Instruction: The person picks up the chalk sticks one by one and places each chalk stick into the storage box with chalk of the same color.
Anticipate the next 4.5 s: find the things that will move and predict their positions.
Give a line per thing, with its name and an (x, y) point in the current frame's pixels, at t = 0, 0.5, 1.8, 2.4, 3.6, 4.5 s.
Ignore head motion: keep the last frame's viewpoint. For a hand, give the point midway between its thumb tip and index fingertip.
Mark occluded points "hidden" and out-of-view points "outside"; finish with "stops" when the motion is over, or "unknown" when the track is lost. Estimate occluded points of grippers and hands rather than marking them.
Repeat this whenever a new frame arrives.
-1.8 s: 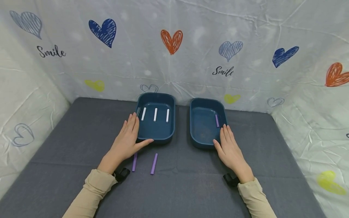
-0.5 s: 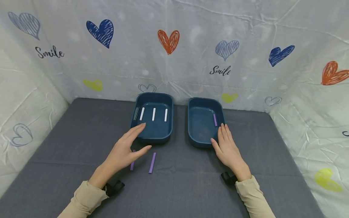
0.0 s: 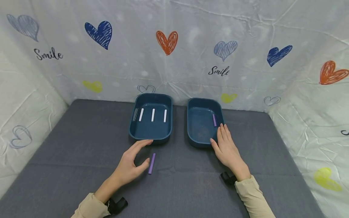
purple chalk stick: (152, 163) (152, 163) (152, 166) (152, 166) (163, 162) (170, 157)
left hand: (142, 148) (149, 159) (146, 160) (146, 162) (156, 158) (163, 154)

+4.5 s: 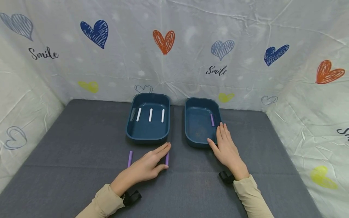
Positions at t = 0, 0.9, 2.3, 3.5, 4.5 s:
purple chalk stick: (167, 157) (174, 150) (190, 127) (199, 111) (201, 117)
left hand: (160, 154) (167, 146) (182, 125) (190, 108) (193, 115)

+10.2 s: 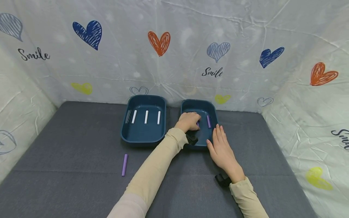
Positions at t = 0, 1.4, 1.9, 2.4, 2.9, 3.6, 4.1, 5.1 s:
left hand: (189, 125) (192, 117) (189, 119) (181, 124) (165, 131) (135, 147) (118, 155) (118, 163)

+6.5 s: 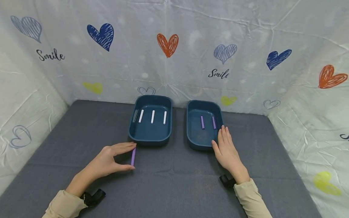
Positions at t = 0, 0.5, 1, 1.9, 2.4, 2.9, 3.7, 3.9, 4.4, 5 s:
purple chalk stick: (134, 156) (138, 156) (143, 157) (156, 158) (164, 156) (173, 149) (181, 131) (183, 127) (190, 122) (195, 114)
left hand: (127, 156) (131, 156) (136, 157) (149, 158) (157, 156) (165, 149) (173, 131) (175, 127) (182, 120) (187, 113)

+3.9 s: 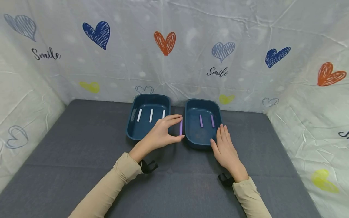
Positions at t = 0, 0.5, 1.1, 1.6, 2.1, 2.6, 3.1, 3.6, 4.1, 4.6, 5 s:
purple chalk stick: (181, 127) (188, 121) (194, 113) (193, 111) (192, 112) hidden hidden hidden hidden hidden hidden
left hand: (173, 126) (180, 119) (185, 112) (185, 110) (185, 113) (185, 117) (183, 121) stops

